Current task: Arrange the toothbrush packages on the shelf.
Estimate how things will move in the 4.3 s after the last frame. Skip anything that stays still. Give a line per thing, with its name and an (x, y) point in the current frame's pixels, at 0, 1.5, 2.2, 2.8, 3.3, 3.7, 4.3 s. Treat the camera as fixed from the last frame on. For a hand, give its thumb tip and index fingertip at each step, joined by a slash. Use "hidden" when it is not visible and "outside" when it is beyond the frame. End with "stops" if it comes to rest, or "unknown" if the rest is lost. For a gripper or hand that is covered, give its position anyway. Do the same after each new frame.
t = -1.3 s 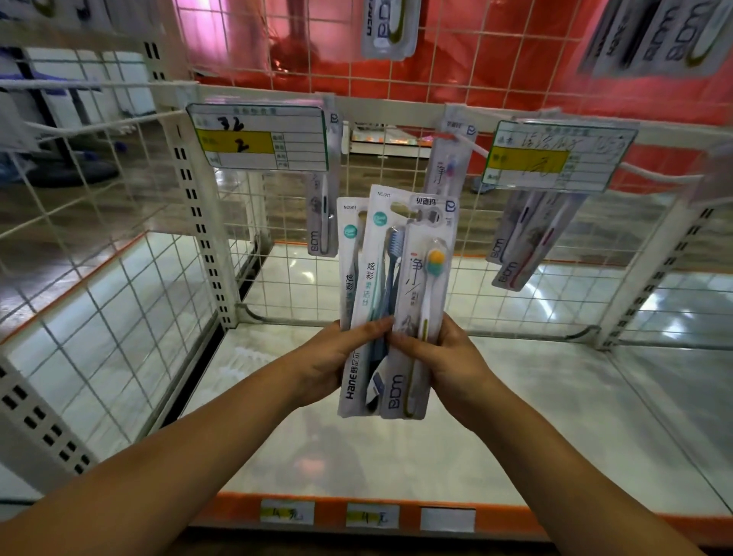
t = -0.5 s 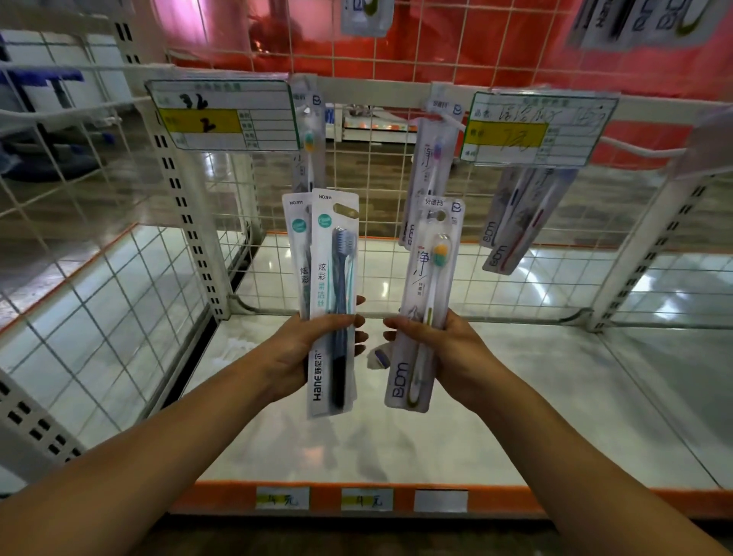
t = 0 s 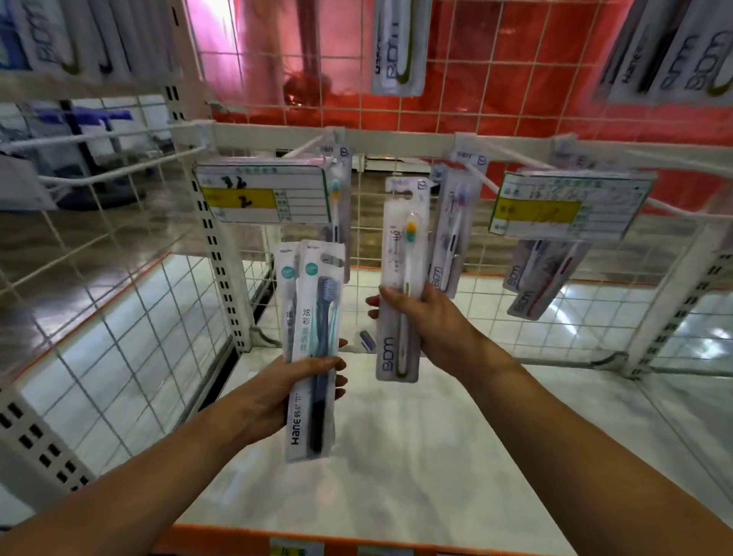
bunch of Hane toothbrush packages: (312, 350) (262, 355) (275, 382) (281, 391) (282, 382) (362, 369) (546, 396)
yellow-green BDM toothbrush package: (402, 279) (316, 227) (326, 237) (334, 242) (356, 272) (484, 340) outside
left hand: (339, 367)/(342, 351) (277, 393)/(296, 361) (289, 417)/(309, 391) (300, 428)/(320, 395) (313, 415)/(324, 384) (385, 415)/(404, 382) (587, 457)/(595, 427)
right hand: (383, 287)/(382, 277) (276, 250)/(280, 250) (301, 313)/(301, 296) (317, 318)/(320, 297) (342, 369)/(344, 339) (459, 434)/(453, 408) (706, 505)/(693, 495)

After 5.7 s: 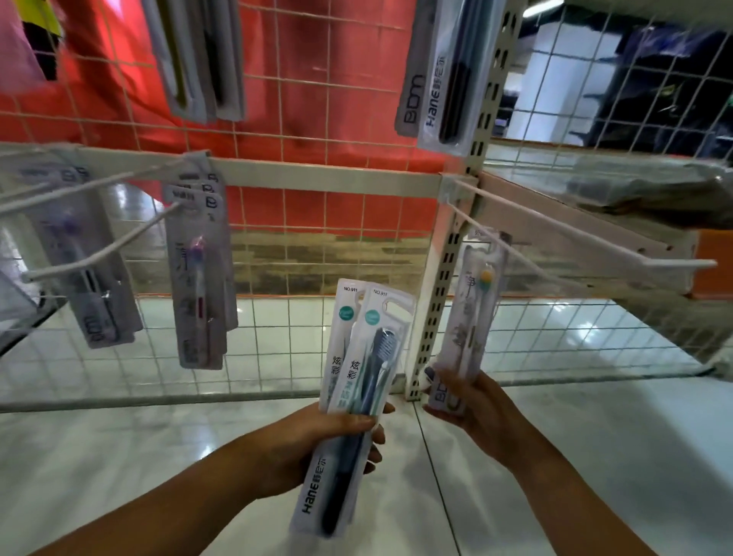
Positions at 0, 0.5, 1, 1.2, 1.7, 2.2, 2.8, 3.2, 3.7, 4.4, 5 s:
bunch of Hane toothbrush packages: (352, 409) (347, 428) (327, 450) (314, 456) (326, 435) (335, 403) (308, 403) (188, 442) (8, 480) outside outside
yellow-green BDM toothbrush package: (468, 324) (456, 338) (474, 354) (489, 345) (456, 301) (443, 281) (433, 274) (430, 269) stops
left hand: (374, 427)/(386, 412) (378, 449)/(385, 432) (345, 481)/(366, 460) (335, 491)/(357, 466) (345, 458)/(366, 438) (355, 426)/(369, 409) (329, 421)/(339, 407) (200, 475)/(231, 433) (26, 512)/(74, 468) outside outside/(44, 433)
right hand: (438, 375)/(429, 364) (414, 382)/(402, 367) (420, 413)/(409, 393) (424, 417)/(416, 399) (426, 354)/(418, 351) (418, 322)/(413, 323) (395, 371)/(398, 358) (297, 398)/(301, 389) (147, 398)/(162, 385) (70, 360)/(102, 344) (190, 357)/(227, 331)

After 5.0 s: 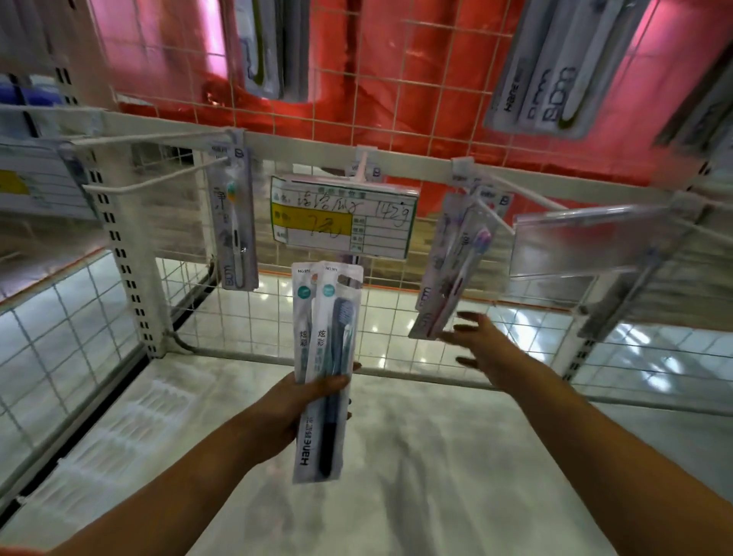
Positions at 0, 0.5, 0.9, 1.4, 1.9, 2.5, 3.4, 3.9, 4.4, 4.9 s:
bunch of Hane toothbrush packages: (325, 373) (329, 377) (336, 382) (365, 385) (409, 370) (429, 363) (269, 406) (45, 419) outside outside
pink BDM toothbrush package: (456, 266) (449, 270) (466, 280) (495, 293) (538, 361) (555, 368) (389, 400) (196, 391) (54, 309) (94, 231)
left hand: (354, 384)/(360, 369) (352, 388)/(363, 372) (359, 393)/(373, 375) (394, 396)/(394, 380) (436, 392)/(433, 373) (460, 379)/(452, 361) (316, 443)/(291, 413) (80, 471)/(110, 434) outside/(7, 397) outside/(11, 376)
right hand: (434, 329)/(448, 311) (422, 287)/(428, 274) (450, 296)/(451, 283) (480, 317)/(481, 301) (516, 363)/(508, 344) (531, 370)/(519, 355) (359, 429)/(353, 424) (167, 422)/(163, 422) (12, 301)/(20, 297) (67, 238)/(74, 231)

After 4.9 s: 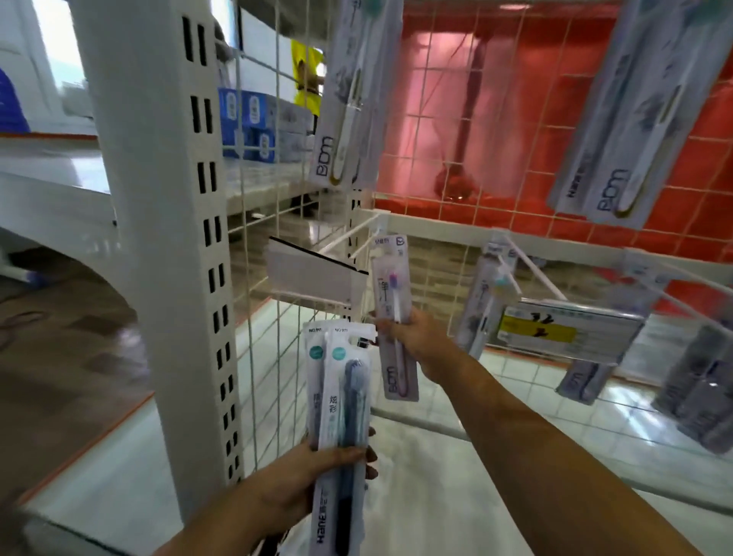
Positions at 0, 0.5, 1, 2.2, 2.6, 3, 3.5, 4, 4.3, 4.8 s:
bunch of Hane toothbrush packages: (339, 441) (340, 433) (340, 438) (604, 523) outside outside (695, 550) (645, 532) (623, 530) (622, 540)
pink BDM toothbrush package: (395, 318) (384, 297) (375, 295) stops
pink BDM toothbrush package: (710, 401) (710, 401) (710, 401) (710, 401) (710, 401) (729, 369) (718, 373) outside outside outside
left hand: (363, 468)/(375, 453) (373, 467)/(372, 451) (362, 459)/(373, 449) outside/(645, 532) outside outside outside/(685, 541) outside/(674, 534) outside/(654, 527) outside/(657, 539)
right hand: (379, 324)/(376, 315) (368, 304)/(366, 300) (359, 297)/(357, 297) (686, 509)/(673, 520) outside (701, 392)/(712, 381) (696, 387)/(684, 376) (730, 411)/(726, 404) outside outside/(724, 500)

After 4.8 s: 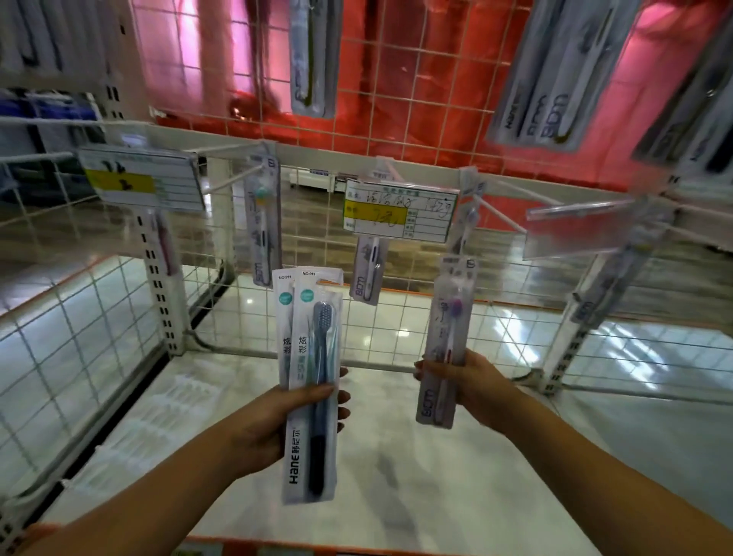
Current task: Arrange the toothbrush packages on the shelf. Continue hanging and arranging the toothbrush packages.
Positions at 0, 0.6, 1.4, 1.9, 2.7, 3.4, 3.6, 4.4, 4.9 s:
bunch of Hane toothbrush packages: (309, 385) (242, 414) (34, 427) (30, 381) (30, 380) (187, 343) (244, 358) (371, 369) (383, 364)
pink BDM toothbrush package: (447, 342) (370, 368) (195, 281) (154, 199) (155, 220) stops
purple BDM toothbrush package: (464, 229) (464, 229) (464, 229) (464, 229) (464, 229) (464, 229) (464, 229) (464, 229) (460, 248)
left hand: (334, 396)/(345, 381) (264, 425)/(283, 407) (76, 434)/(91, 416) (58, 412)/(82, 390) (39, 413)/(98, 392) (214, 344)/(219, 341) (273, 361)/(272, 359) (393, 380)/(387, 372) (404, 370)/(399, 363)
right hand: (424, 362)/(423, 350) (353, 385)/(348, 377) (175, 310)/(175, 302) (129, 231)/(134, 225) (127, 246)/(134, 241) (274, 270)/(273, 266) (350, 283)/(349, 279) (457, 281)/(467, 277) (439, 273)/(441, 263)

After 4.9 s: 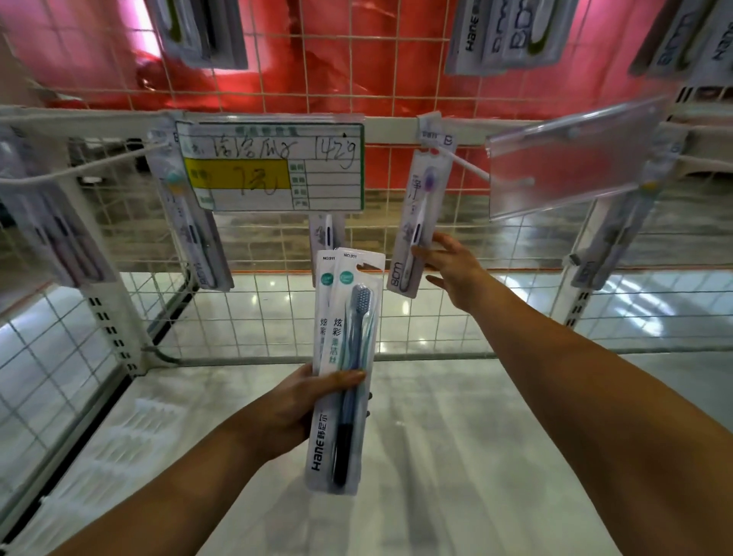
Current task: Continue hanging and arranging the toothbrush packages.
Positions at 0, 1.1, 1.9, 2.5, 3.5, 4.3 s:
bunch of Hane toothbrush packages: (344, 371) (302, 387) (162, 442) (174, 476) (204, 472) (59, 446)
purple BDM toothbrush package: (419, 216) (438, 246) (418, 277) (431, 320) (392, 406) (288, 377)
left hand: (368, 378)/(365, 366) (323, 402)/(337, 375) (191, 452)/(215, 424) (205, 481)/(214, 457) (236, 481)/(249, 472) (70, 464)/(114, 429)
right hand: (409, 248)/(412, 236) (423, 265)/(416, 253) (380, 307)/(391, 281) (414, 353)/(409, 315) (377, 421)/(373, 409) (270, 389)/(276, 384)

